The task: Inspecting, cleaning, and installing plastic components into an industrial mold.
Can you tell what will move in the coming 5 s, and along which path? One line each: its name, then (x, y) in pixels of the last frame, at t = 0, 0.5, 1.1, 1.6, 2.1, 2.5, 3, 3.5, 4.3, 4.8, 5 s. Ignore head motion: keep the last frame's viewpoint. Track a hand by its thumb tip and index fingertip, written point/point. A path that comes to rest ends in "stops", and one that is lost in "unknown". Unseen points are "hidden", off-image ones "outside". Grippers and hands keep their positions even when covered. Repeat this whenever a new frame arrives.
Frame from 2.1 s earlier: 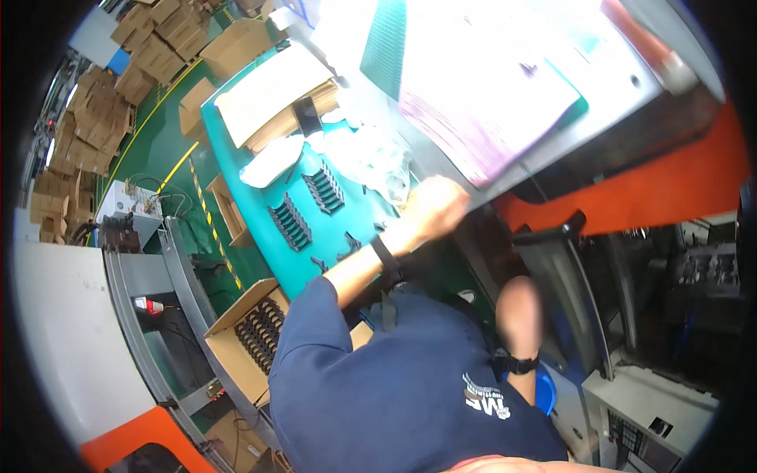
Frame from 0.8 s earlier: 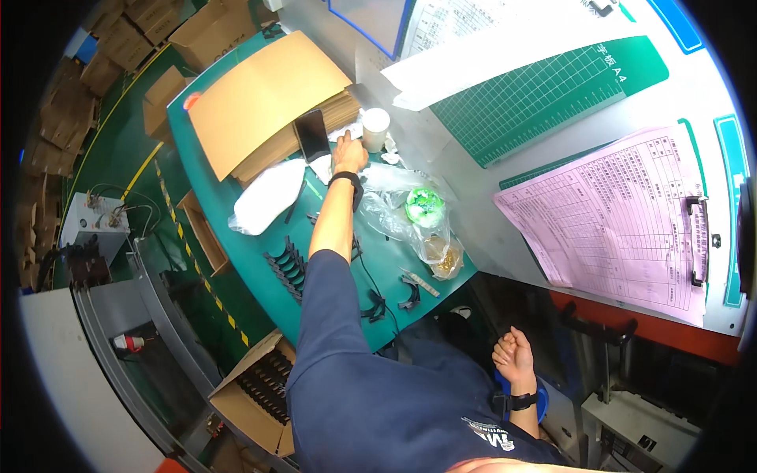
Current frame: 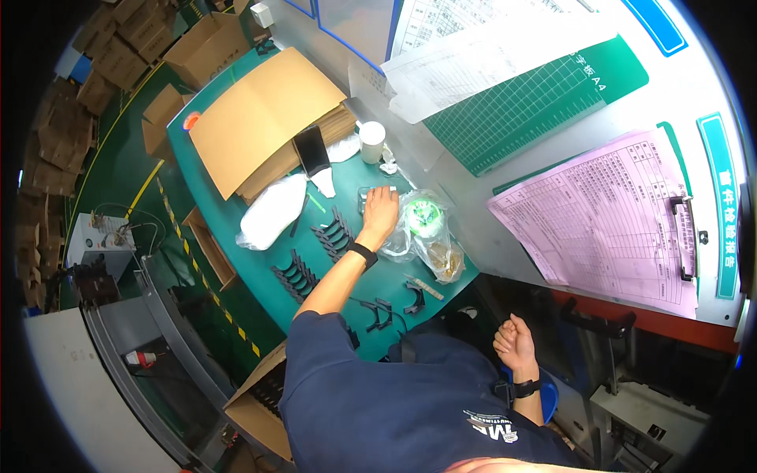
large white wiping tissue: (343, 149) (343, 149) (343, 149) (343, 149) (343, 149) (343, 145) (402, 211) (593, 352) (682, 336) (696, 287) (695, 284)
small crumpled white tissue: (388, 167) (384, 167) (379, 168) (448, 212) (399, 186) (374, 174) (374, 174) hidden hidden hidden hidden
left hand: (391, 206)/(392, 194) (392, 171)/(389, 163) (375, 171)/(374, 167) (431, 220)/(430, 204) (387, 167)/(387, 162) (347, 156)/(343, 153) (388, 225)/(388, 232) (568, 340)/(576, 338) (683, 328)/(683, 321) (694, 287)/(693, 282) (691, 281)/(690, 275)

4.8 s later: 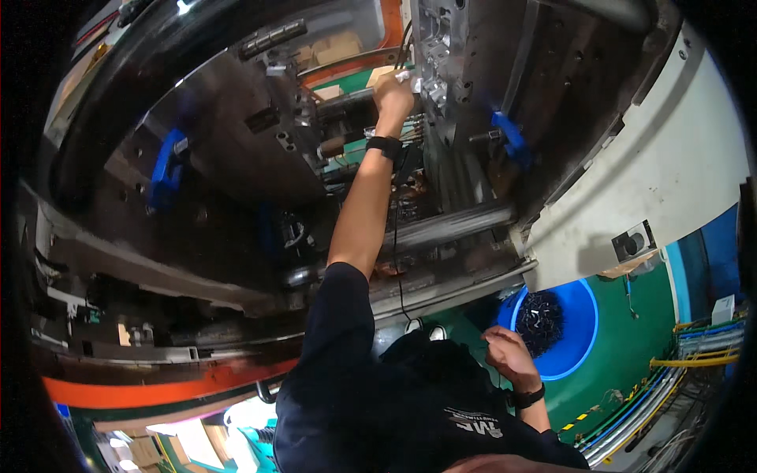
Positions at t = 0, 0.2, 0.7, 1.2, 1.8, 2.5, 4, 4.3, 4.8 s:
large white wiping tissue: (407, 79) (415, 74) (410, 55) (442, 44) (427, 38) (424, 46) (419, 49) (428, 47) (417, 46)
left hand: (414, 80)/(409, 79) (412, 79)/(409, 77) (407, 56)/(404, 54) (431, 53)/(442, 46) (426, 46)/(435, 41) (421, 51)/(425, 47) (416, 51)/(416, 51) (427, 57)/(428, 48) (418, 59)/(419, 52)
right hand: (491, 336)/(486, 338) (487, 330)/(482, 331) (487, 325)/(482, 329) (488, 326)/(484, 330) (480, 322)/(474, 326) (480, 324)/(475, 329) (486, 322)/(481, 326) stops

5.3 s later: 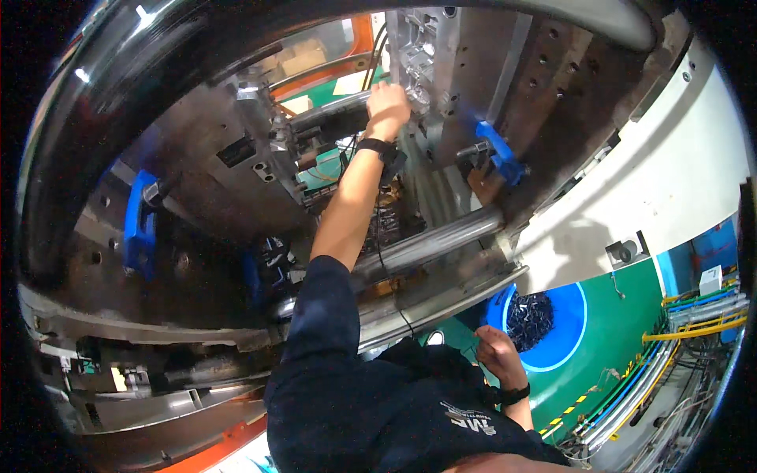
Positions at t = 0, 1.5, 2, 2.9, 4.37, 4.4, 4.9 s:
large white wiping tissue: hidden (392, 103) (407, 94) (406, 101) (412, 97) (410, 98) (416, 107)
left hand: (398, 93)/(396, 85) (392, 114)/(390, 105) (402, 100)/(403, 99) (407, 116)/(412, 106) (412, 113)/(413, 105) (410, 114)/(411, 108) (415, 121)/(423, 113)

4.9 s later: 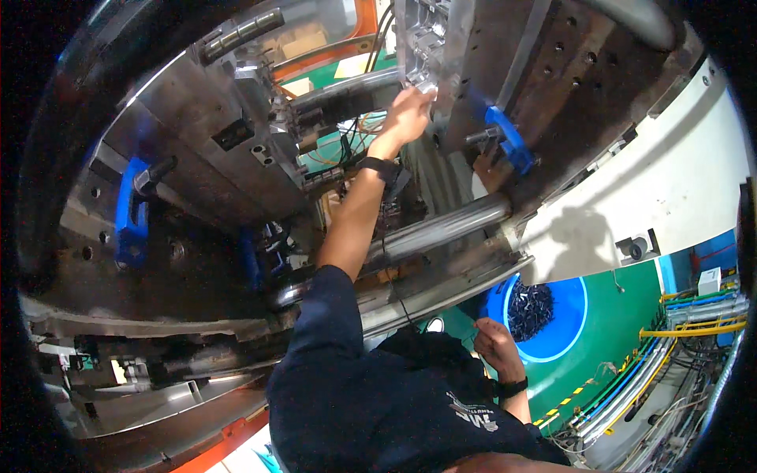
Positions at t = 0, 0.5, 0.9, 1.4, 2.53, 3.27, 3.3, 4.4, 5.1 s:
large white wiping tissue: (427, 90) (409, 101) (412, 111) (402, 124) (431, 31) (399, 37) (406, 34) (421, 12) (391, 21)
left hand: (425, 105)/(434, 96) (408, 110)/(410, 103) (410, 114)/(401, 98) (395, 118)/(402, 106) (428, 31)/(426, 23) (403, 39)/(399, 33) (409, 37)/(404, 31) (424, 13)/(417, 12) (394, 24)/(387, 22)
right hand: (483, 323)/(479, 327) (485, 322)/(481, 326) (483, 322)/(480, 326) (482, 320)/(477, 324) (482, 322)/(477, 324) (468, 321)/(468, 326) (467, 321)/(468, 325) (479, 319)/(477, 321) (481, 320)/(478, 324)

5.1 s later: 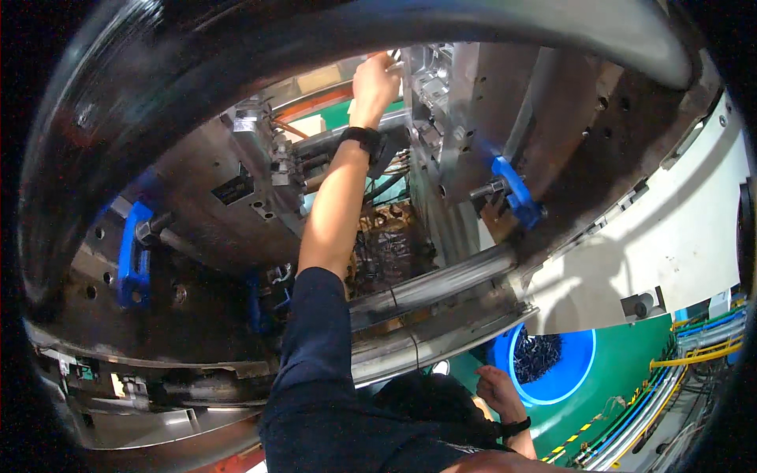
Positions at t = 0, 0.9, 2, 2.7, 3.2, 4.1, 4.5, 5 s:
large white wiping tissue: (394, 64) (413, 83) hidden (412, 115) (405, 100) hidden hidden hidden
left hand: (397, 67)/(390, 65) (416, 89)/(411, 84) (439, 100)/(433, 92) (410, 115)/(406, 107) (401, 103)/(403, 97) (406, 118)/(405, 120) (414, 121)/(414, 118) (388, 137)/(390, 129)

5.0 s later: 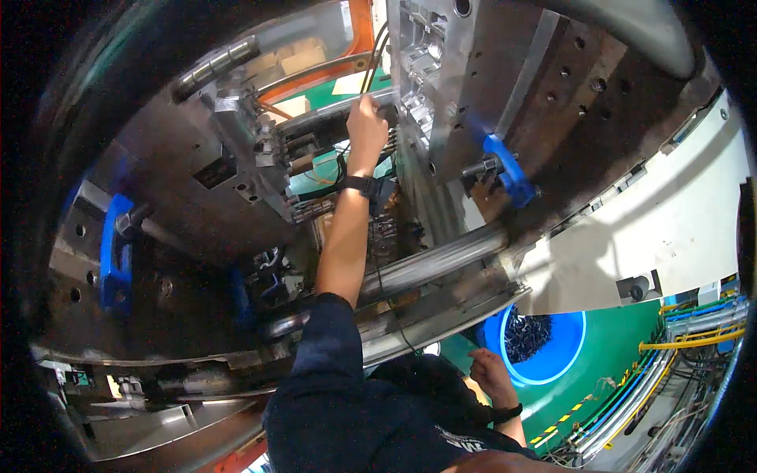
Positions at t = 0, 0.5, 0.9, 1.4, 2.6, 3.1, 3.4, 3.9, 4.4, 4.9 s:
large white wiping tissue: hidden (361, 144) (339, 180) (342, 176) (338, 435) hidden hidden hidden hidden hidden
left hand: (374, 114)/(376, 106) (371, 152)/(368, 146) (350, 170)/(341, 159) (354, 164)/(356, 159) (340, 437)/(332, 431) (239, 444)/(239, 445) (254, 443)/(261, 444) (347, 432)/(348, 426) (414, 391)/(410, 383) (443, 394)/(443, 386)
right hand: (474, 353)/(472, 356) (459, 357)/(454, 360) (444, 348)/(439, 350) (446, 348)/(442, 347) (424, 372)/(426, 377) (364, 421)/(366, 426) (347, 414)/(346, 420) (344, 401)/(330, 409) (425, 372)/(412, 370) (452, 366)/(443, 375)

